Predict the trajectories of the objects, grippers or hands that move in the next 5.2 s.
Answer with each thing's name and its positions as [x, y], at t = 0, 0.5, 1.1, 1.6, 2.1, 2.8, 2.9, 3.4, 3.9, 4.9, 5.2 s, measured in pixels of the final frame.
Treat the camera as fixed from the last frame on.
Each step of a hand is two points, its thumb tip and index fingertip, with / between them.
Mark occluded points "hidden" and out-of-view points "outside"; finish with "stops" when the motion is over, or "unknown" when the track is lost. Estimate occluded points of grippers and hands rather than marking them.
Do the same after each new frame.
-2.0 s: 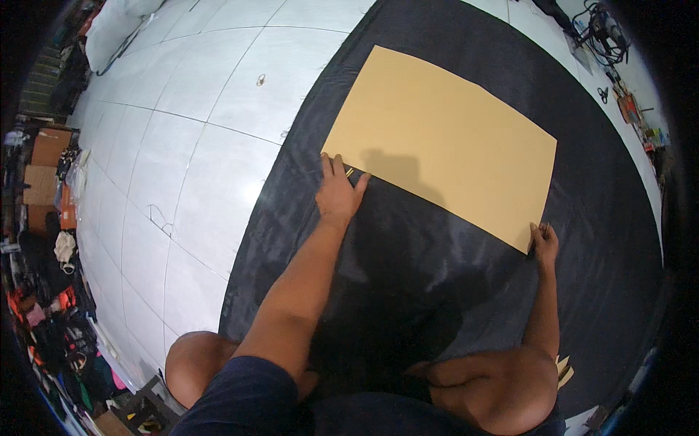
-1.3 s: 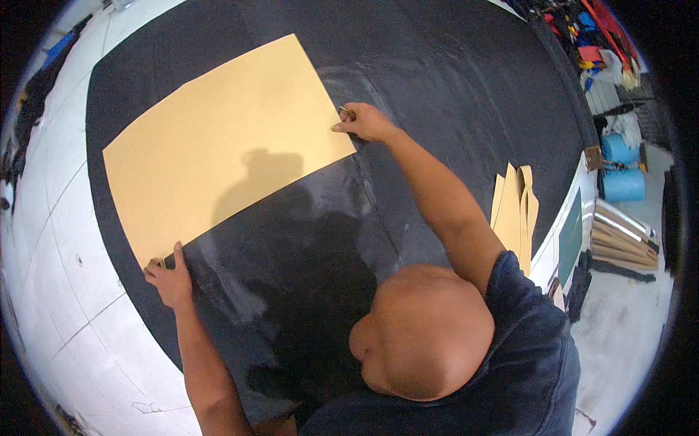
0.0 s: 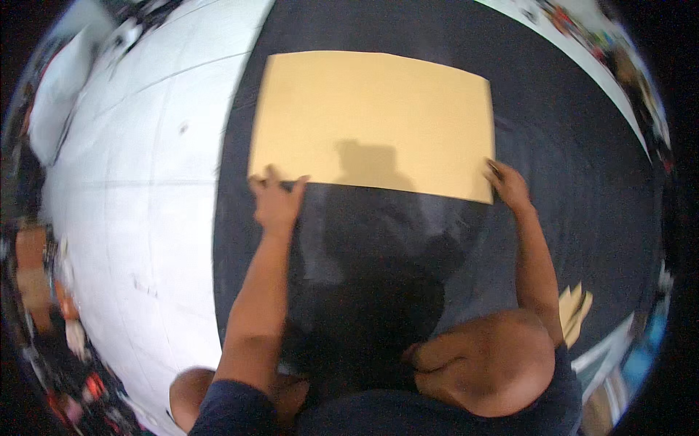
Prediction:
tan cardboard pattern sheet: [374, 120] [371, 125] [369, 124] [374, 119] [378, 125] [377, 122] [373, 121] [352, 127] stops
small yellow marking pencil: [494, 170] [499, 171] [496, 173] [494, 171] [488, 171] [491, 170] [493, 171] hidden hidden [250, 150] [251, 141]
right hand: [486, 173]/[488, 159] [491, 172]/[492, 157] [492, 172]/[493, 157] [487, 176]/[489, 159] [477, 176]/[481, 159] [481, 176]/[484, 156] [481, 177]/[485, 158] [408, 73]/[417, 77] [245, 166]/[247, 165] [249, 154]/[250, 151] [250, 145]/[250, 141]

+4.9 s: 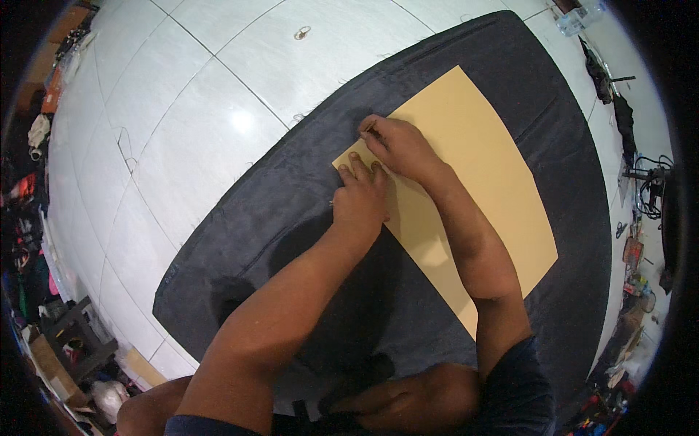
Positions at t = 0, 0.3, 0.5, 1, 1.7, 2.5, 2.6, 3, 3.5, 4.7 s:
small yellow marking pencil: [368, 131] [378, 124] [402, 105] [417, 96] [426, 90] [455, 68] [456, 67] [461, 66] [464, 64] [503, 117]
left hand: [380, 215]/[373, 162] [378, 209]/[371, 160] [377, 204]/[375, 157] [380, 212]/[374, 154] [375, 194]/[373, 156] [379, 215]/[373, 156] [378, 216]/[374, 156] [377, 216]/[373, 156] stops
right hand: [365, 136]/[365, 130] [374, 129]/[375, 122] [399, 108]/[401, 105] [414, 97]/[416, 94] [424, 89]/[426, 87] [452, 67]/[454, 68] [453, 67]/[454, 67] [459, 64]/[460, 64] [464, 61]/[465, 62] [501, 114]/[500, 113]

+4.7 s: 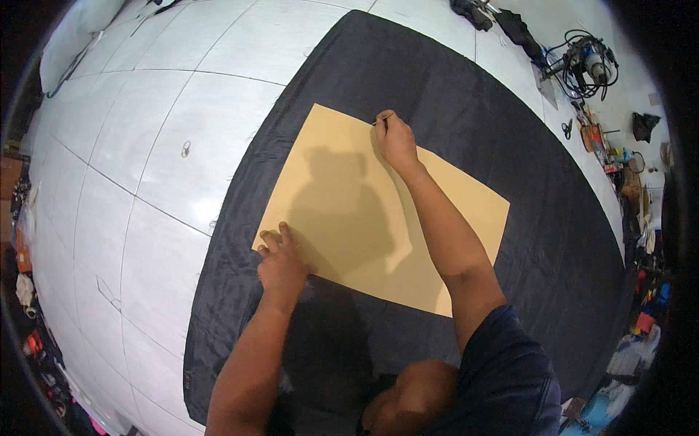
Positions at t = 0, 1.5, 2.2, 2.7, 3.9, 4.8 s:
small yellow marking pencil: [381, 120] [415, 137] [435, 151] [448, 161] [473, 173] [504, 194]
left hand: [311, 270]/[280, 223] [377, 214]/[366, 192] [408, 203]/[408, 182] [407, 205]/[406, 183] [418, 212]/[411, 181] [416, 207]/[430, 182]
right hand: [377, 119]/[378, 117] [415, 139]/[414, 137] [425, 146]/[425, 145] [449, 162]/[449, 161] [474, 175]/[472, 173] [503, 194]/[502, 192]

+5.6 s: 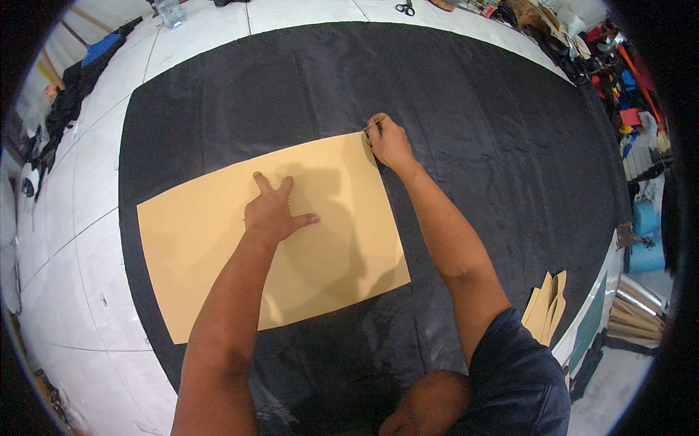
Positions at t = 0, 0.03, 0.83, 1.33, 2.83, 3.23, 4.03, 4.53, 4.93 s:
small yellow marking pencil: [371, 124] [372, 124] [372, 130] [373, 137] [402, 248] [409, 263] [405, 252] [380, 173] [395, 221]
left hand: [315, 222]/[285, 181] [315, 222]/[285, 181] [316, 222]/[323, 167] [314, 223]/[322, 166] stops
right hand: [370, 125]/[371, 124] [370, 125]/[371, 124] [371, 133]/[373, 130] [374, 145]/[376, 142] [409, 261]/[405, 253] [414, 274]/[411, 267] [409, 261]/[408, 254] [382, 180]/[382, 176] [400, 231]/[394, 221]

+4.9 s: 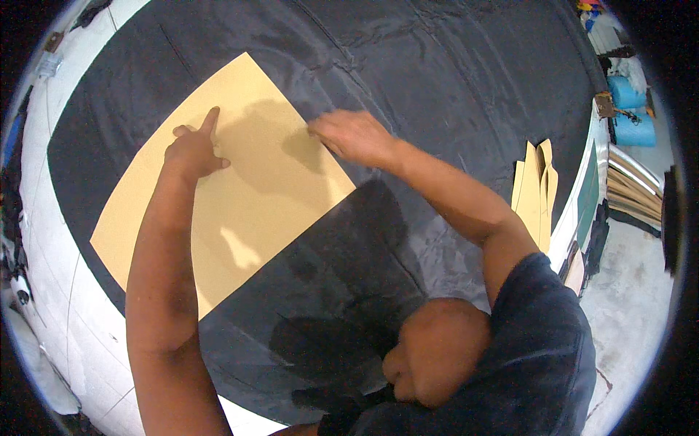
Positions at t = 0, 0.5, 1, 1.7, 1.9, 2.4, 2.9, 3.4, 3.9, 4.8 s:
tan cardboard pattern sheet: [217, 186] [209, 208] [205, 254] [200, 245] [204, 224] [230, 138] [215, 160] [205, 185] stops
small yellow marking pencil: [312, 130] [374, 156] [312, 209] [312, 192] [344, 136] [388, 99] [358, 101] [347, 103] [344, 98] [330, 112]
bunch of thin yellow sticks: hidden hidden hidden [206, 360] [193, 363] [178, 361] [151, 333] [154, 313] stops
left hand: [220, 166]/[214, 108] [207, 190]/[187, 139] [210, 266]/[182, 239] [212, 359]/[189, 351] [194, 360]/[181, 354] [181, 358]/[173, 352] [157, 329]/[149, 326] [166, 310]/[145, 295] stops
right hand: [322, 138]/[312, 129] [372, 157]/[365, 157] [314, 226]/[316, 213] [306, 213]/[313, 198] [331, 157]/[329, 145] [370, 110]/[368, 97] [343, 116]/[342, 102] [331, 119]/[335, 101] [331, 117]/[336, 99] [326, 127]/[332, 107]

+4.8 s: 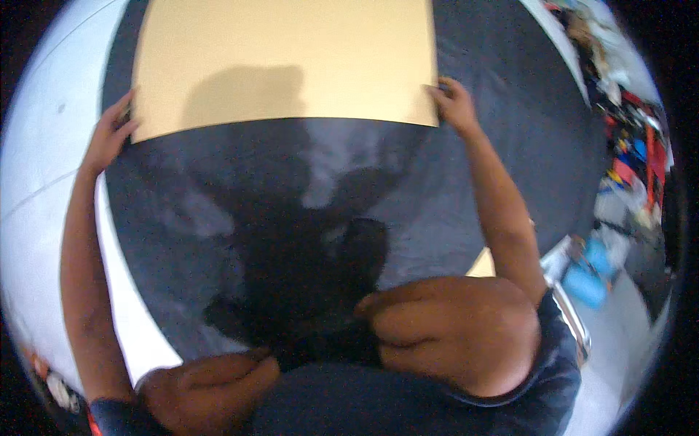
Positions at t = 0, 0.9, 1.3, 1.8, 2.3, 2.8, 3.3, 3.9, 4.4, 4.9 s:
tan cardboard pattern sheet: [286, 46] [299, 48] [300, 48] [296, 46] [291, 48] [292, 49] [294, 46] [293, 42] [295, 43] [266, 47]
small yellow marking pencil: [442, 87] [444, 82] [445, 82] [461, 91] [457, 92] [457, 91] [459, 92] [448, 89] [457, 87] [335, 82]
bunch of thin yellow sticks: [124, 113] [118, 112] [119, 111] [133, 103] [133, 106] [134, 106] [132, 106] [129, 114] [135, 103] [139, 107]
left hand: [142, 112]/[142, 83] [128, 115]/[129, 85] [129, 114]/[129, 84] [141, 115]/[143, 83] [145, 112]/[145, 80] [146, 114]/[144, 80] [146, 112]/[145, 78] [146, 117]/[140, 87] [150, 119]/[141, 87] [158, 118]/[148, 86]
right hand: [434, 92]/[442, 86] [422, 96]/[436, 82] [424, 96]/[437, 83] [437, 101]/[448, 86] [438, 99]/[447, 86] [440, 99]/[449, 85] [438, 100]/[446, 87] [429, 100]/[442, 87] [442, 89]/[451, 85] [240, 95]/[243, 91]

